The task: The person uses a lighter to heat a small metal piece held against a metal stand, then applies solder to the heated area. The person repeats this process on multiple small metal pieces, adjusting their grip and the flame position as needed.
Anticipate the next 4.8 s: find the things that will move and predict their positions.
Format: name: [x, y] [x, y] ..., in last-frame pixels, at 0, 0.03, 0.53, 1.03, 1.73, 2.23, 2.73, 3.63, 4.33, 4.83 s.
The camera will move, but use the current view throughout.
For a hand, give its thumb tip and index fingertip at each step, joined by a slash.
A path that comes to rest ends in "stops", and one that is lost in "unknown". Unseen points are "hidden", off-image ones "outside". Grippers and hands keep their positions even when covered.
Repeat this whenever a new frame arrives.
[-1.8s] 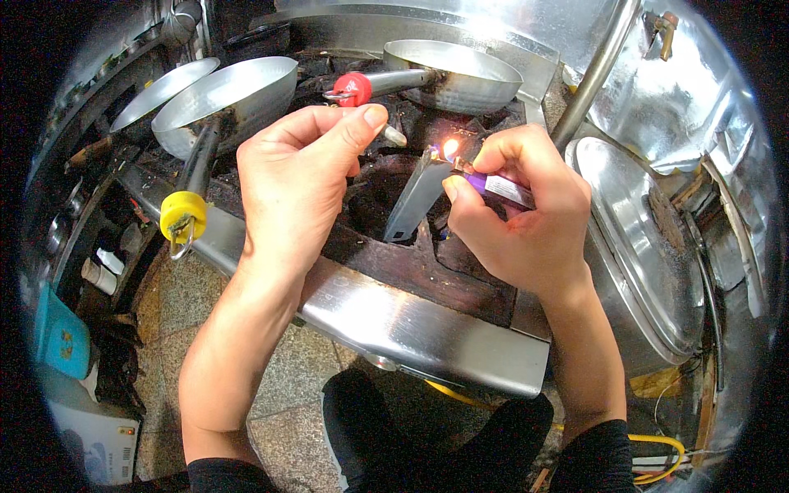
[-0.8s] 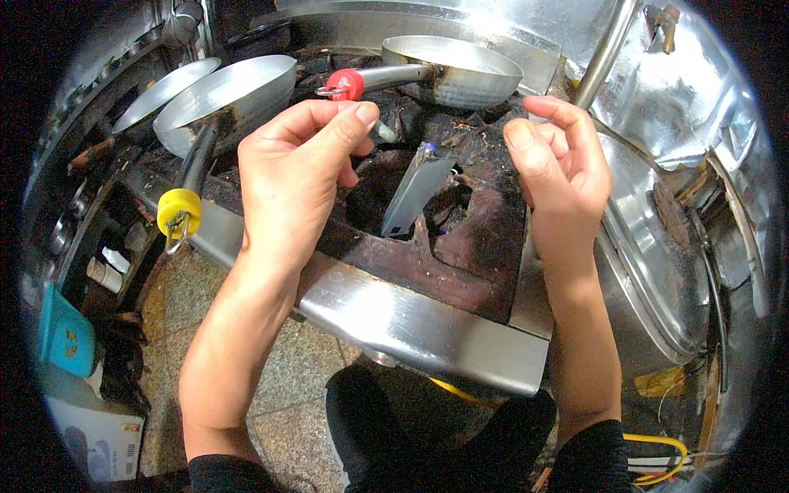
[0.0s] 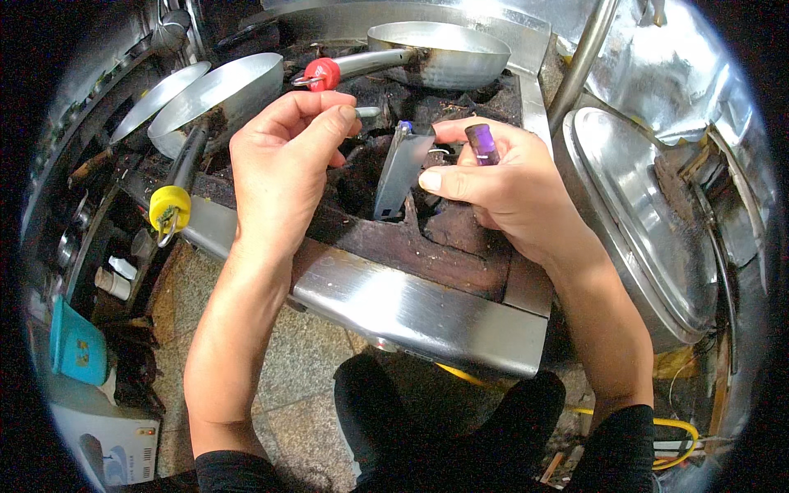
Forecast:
purple lighter: [482, 143] [481, 143] [508, 142] [501, 121] hidden hidden hidden hidden hidden hidden
short translucent glue stick: [365, 112] [365, 113] [363, 114] [366, 106] [384, 106] stops
left hand: [351, 110]/[352, 104] [351, 110]/[352, 104] [349, 112]/[349, 106] [346, 106]/[347, 92] [363, 100]/[363, 78] [370, 100]/[368, 76] [363, 102]/[361, 76] [361, 100]/[355, 70] stops
right hand: [430, 172]/[439, 134] [429, 174]/[437, 137] [456, 148]/[462, 138] [480, 122]/[466, 105] [485, 116]/[474, 129] [486, 115]/[475, 134] [489, 112]/[471, 122] unknown

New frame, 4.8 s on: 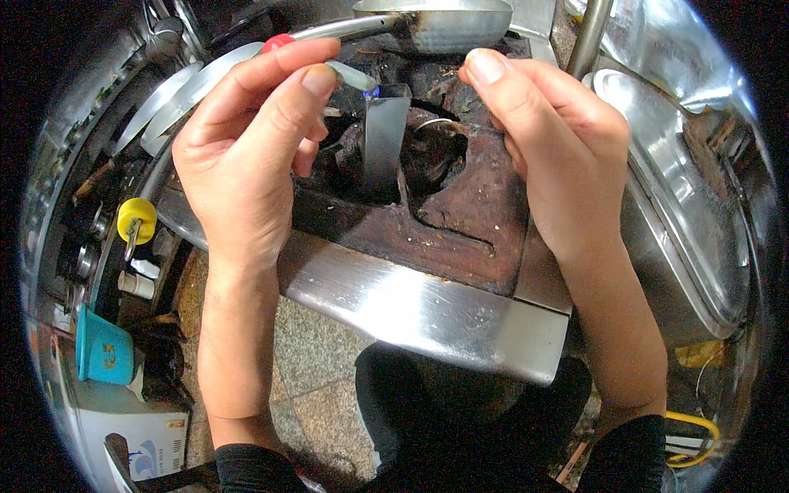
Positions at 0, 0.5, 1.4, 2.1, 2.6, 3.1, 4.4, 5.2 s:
left hand: [314, 72]/[313, 43] [315, 71]/[315, 44] [308, 72]/[312, 46] [316, 64]/[320, 50] [318, 59]/[324, 58] [320, 59]/[327, 62] [312, 62]/[318, 60] [314, 60]/[320, 61]

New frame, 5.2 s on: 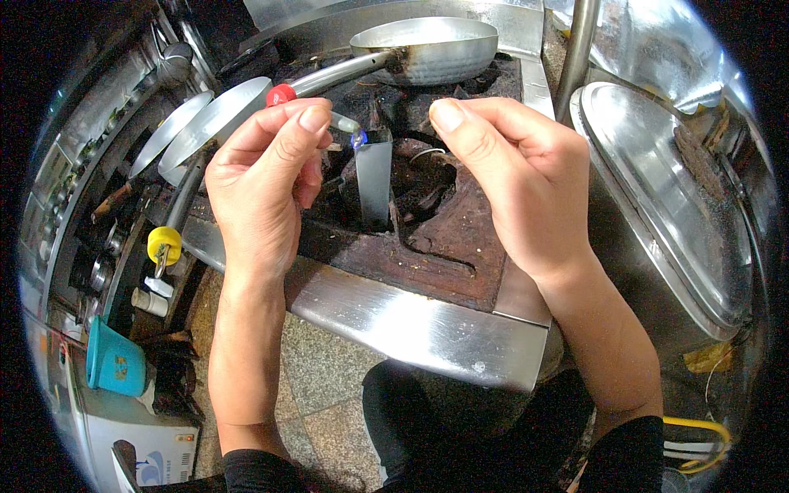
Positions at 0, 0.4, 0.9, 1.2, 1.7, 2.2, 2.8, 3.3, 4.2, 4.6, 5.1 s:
short translucent glue stick: [343, 123] [343, 123] [342, 121] [342, 121] [340, 120] [343, 119] [328, 125] [326, 124] [350, 127] stops
left hand: [312, 108]/[318, 105] [315, 109]/[320, 106] [313, 109]/[320, 106] [314, 110]/[318, 105] [313, 108]/[316, 106] [321, 112]/[323, 106] [303, 116]/[309, 113] [301, 117]/[308, 109] [321, 127]/[323, 107] [318, 127]/[320, 106] [322, 134]/[323, 110]
right hand: [442, 114]/[442, 126] [443, 115]/[442, 122] [442, 114]/[442, 124] [443, 115]/[442, 125] [442, 112]/[444, 123] [455, 110]/[445, 116] [461, 122]/[449, 120] [464, 128]/[453, 129] [451, 124]/[446, 125] stops

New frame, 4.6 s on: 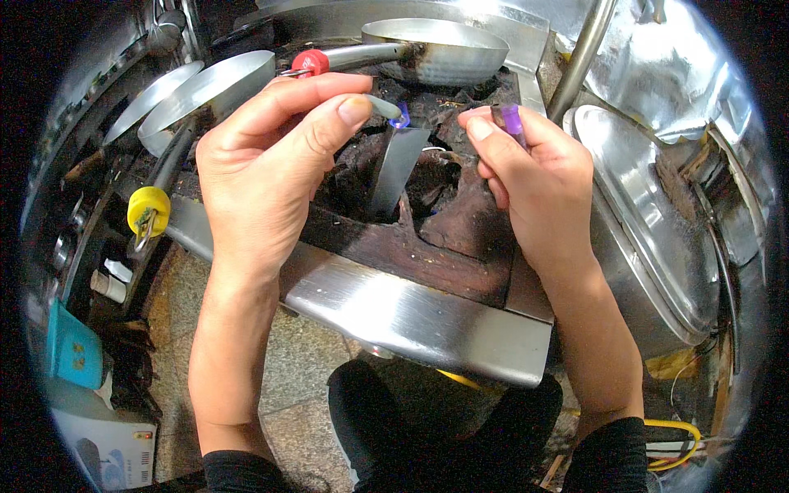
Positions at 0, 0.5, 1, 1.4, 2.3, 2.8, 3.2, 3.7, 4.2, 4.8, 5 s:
purple lighter: [512, 124] [512, 123] [511, 122] [512, 122] [512, 122] [512, 122] [511, 122] [513, 123] [511, 132] [477, 181] [468, 176]
short translucent glue stick: [383, 107] [385, 111] [388, 114] [388, 114] [388, 114] [384, 109] [379, 104] [371, 106] [344, 103] [309, 212] [328, 268]
left hand: [357, 100]/[356, 80] [358, 108]/[357, 86] [364, 112]/[359, 88] [361, 111]/[356, 88] [358, 111]/[356, 88] [358, 106]/[354, 84] [357, 96]/[351, 77] [354, 102]/[348, 88] [328, 106]/[320, 88] [292, 221]/[285, 204] [304, 274]/[298, 260]
right hand: [476, 124]/[466, 124] [475, 124]/[466, 126] [475, 124]/[464, 123] [474, 125]/[465, 121] [476, 124]/[480, 144] [478, 124]/[492, 166] [477, 123]/[487, 163] [478, 125]/[484, 156] [475, 138]/[465, 134] [454, 179]/[444, 171] [446, 174]/[445, 174]

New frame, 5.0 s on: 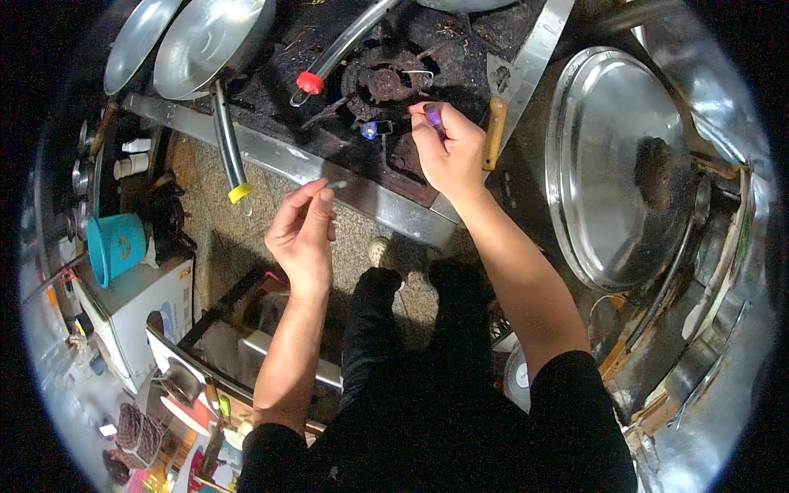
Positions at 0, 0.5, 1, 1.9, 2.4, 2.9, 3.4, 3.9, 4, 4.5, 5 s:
purple lighter: [435, 118] [445, 217] [407, 232] [339, 388] [342, 413] [362, 395] [372, 396] stops
short translucent glue stick: [337, 185] [383, 192] [402, 207] [338, 339] [344, 383] [433, 141] [382, 118] [374, 115] stops
left hand: [325, 192]/[320, 180] [365, 206]/[370, 189] [388, 222]/[394, 207] [321, 348]/[343, 355] [330, 385]/[351, 391] [353, 365]/[368, 366] stops
right hand: [419, 116]/[419, 113] [418, 220]/[416, 205] [422, 254]/[426, 231] [350, 351]/[348, 326] [351, 397]/[348, 376] [448, 150]/[445, 134] [395, 108]/[385, 101] [387, 107]/[377, 98] stops

